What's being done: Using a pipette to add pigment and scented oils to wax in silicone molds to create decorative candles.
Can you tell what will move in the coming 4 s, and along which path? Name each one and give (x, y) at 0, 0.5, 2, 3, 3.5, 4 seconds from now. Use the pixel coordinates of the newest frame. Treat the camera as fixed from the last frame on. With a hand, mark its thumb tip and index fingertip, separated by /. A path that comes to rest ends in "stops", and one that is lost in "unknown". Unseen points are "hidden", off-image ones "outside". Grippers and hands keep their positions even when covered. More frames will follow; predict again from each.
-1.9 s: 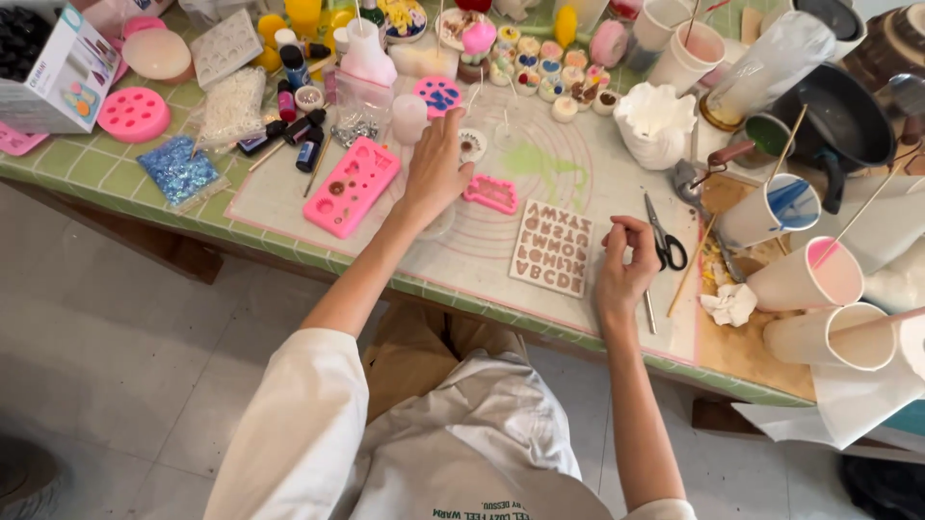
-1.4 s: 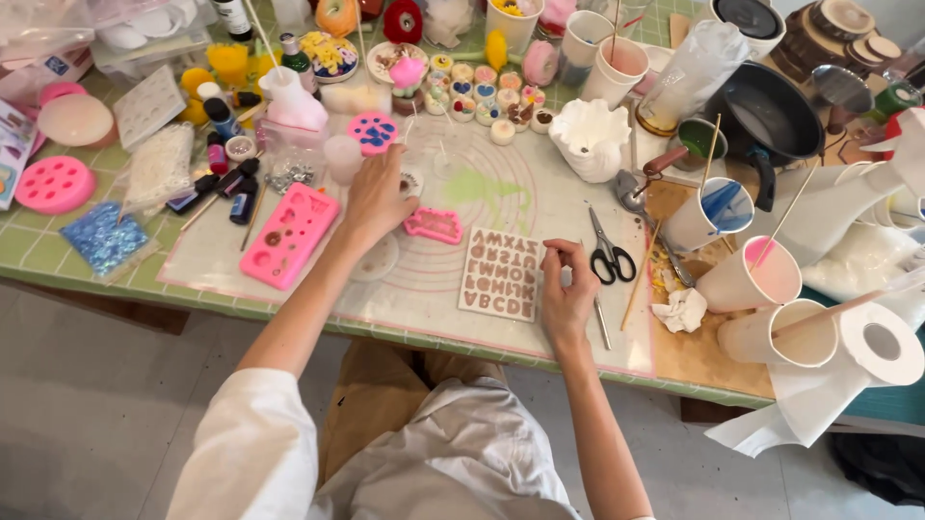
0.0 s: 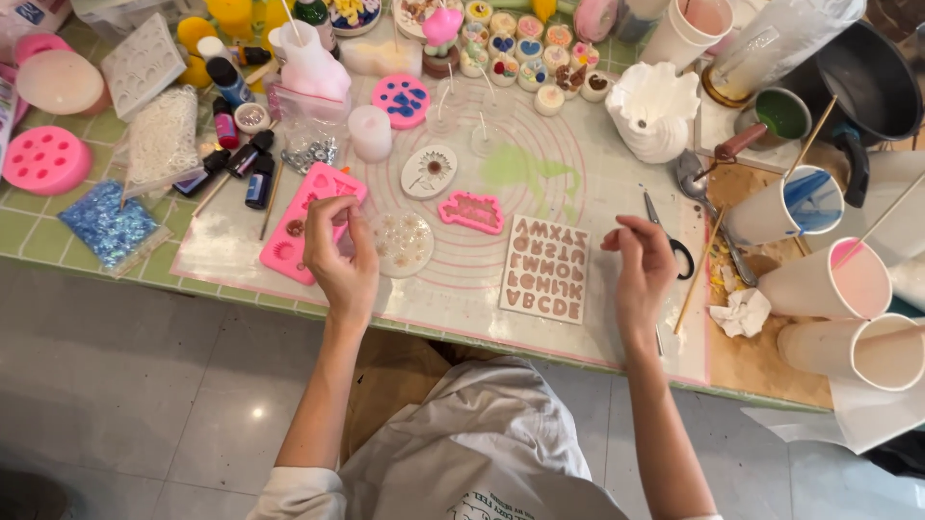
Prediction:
left hand: (355, 211)/(351, 202) (357, 210)/(355, 201) (367, 211)/(366, 201) stops
right hand: (625, 234)/(619, 223) (631, 233)/(621, 227) (734, 54)/(760, 51) (774, 41)/(762, 44) (779, 40)/(766, 43) (766, 47)/(750, 52)

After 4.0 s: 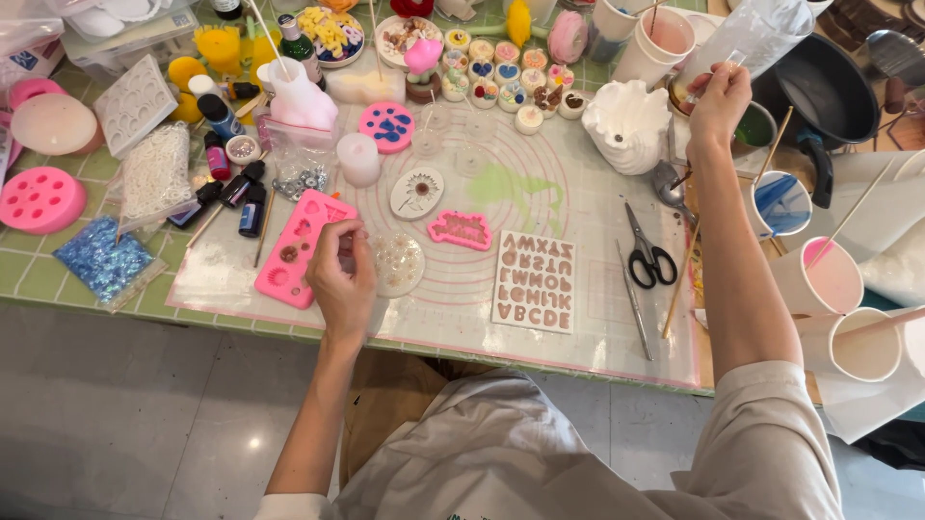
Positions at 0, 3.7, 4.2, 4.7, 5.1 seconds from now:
right hand: (724, 65)/(710, 70) (598, 194)/(593, 184) (605, 192)/(599, 181) (637, 201)/(620, 186) (628, 231)/(611, 214)

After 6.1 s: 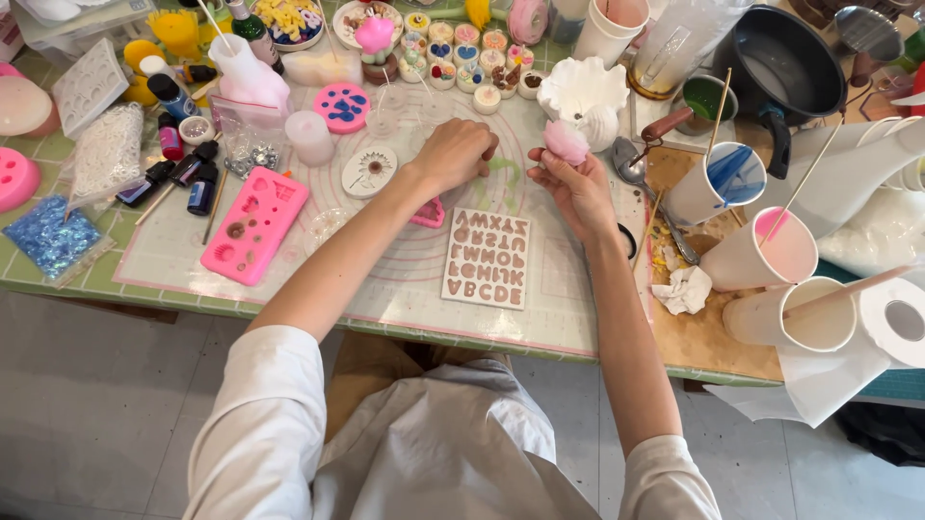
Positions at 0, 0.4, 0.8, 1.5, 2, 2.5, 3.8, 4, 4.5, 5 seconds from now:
pink flower candle: (565, 142) (574, 138) (561, 144) (551, 141) (546, 141) (545, 141) (549, 141) (543, 142) (529, 130) (521, 133)
left hand: (483, 172)/(481, 157) (480, 155)/(483, 155) (491, 124)/(493, 126) (497, 134)/(503, 132) (505, 143)/(509, 142) (499, 137)/(503, 140) (498, 135)/(505, 143) (503, 148)/(505, 148) (498, 139)/(498, 138) (502, 141)/(499, 141)
right hand: (551, 156)/(546, 144) (555, 152)/(551, 143) (534, 152)/(535, 141) (525, 152)/(529, 132) (521, 152)/(522, 131) (520, 152)/(524, 129) (516, 153)/(532, 129) (514, 157)/(522, 136) (533, 145)/(518, 139) (526, 153)/(509, 153)

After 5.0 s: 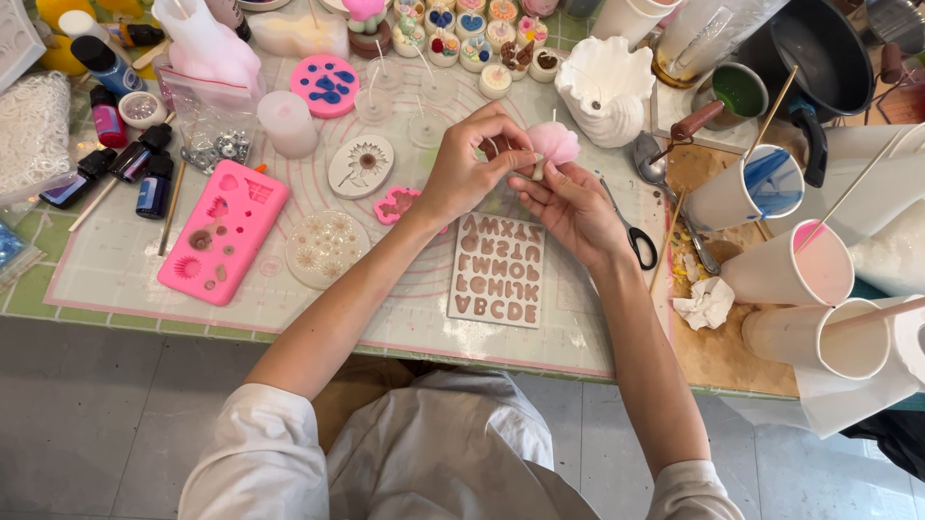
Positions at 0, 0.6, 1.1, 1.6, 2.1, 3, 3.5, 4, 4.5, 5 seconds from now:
pink flower candle: (551, 143) (546, 148) (544, 151) (544, 145) (543, 142) (556, 140) (543, 144) (534, 125) (526, 109) (578, 143)
zip bag of white wax: (900, 247) (900, 247) (900, 247) (900, 247) (900, 247) (900, 247) (900, 247) (900, 247) (900, 247) (912, 262)
left hand: (531, 155)/(527, 155) (528, 162)/(522, 157) (537, 169)/(526, 110) (543, 169)/(530, 110) (537, 165)/(522, 106) (536, 173)/(535, 150) (521, 172)/(519, 167) (692, 156)/(679, 161) outside outside
right hand: (553, 164)/(531, 162) (546, 172)/(526, 164) (542, 178)/(522, 162) (551, 169)/(522, 170) (549, 168)/(518, 172) (557, 172)/(533, 163) (545, 177)/(525, 172) (551, 158)/(531, 151) (528, 167)/(535, 152) (599, 170)/(600, 156)

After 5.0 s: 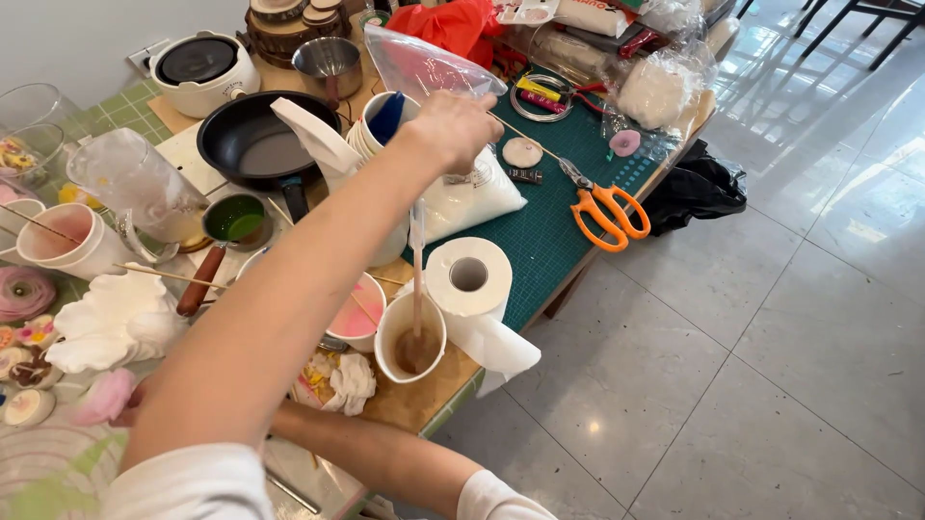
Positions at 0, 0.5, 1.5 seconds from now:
left hand: (462, 153)/(485, 142) (457, 112)/(459, 115) (389, 47)/(374, 46)
right hand: (157, 386)/(157, 368) (334, 412)/(328, 404) (140, 423)/(145, 429)

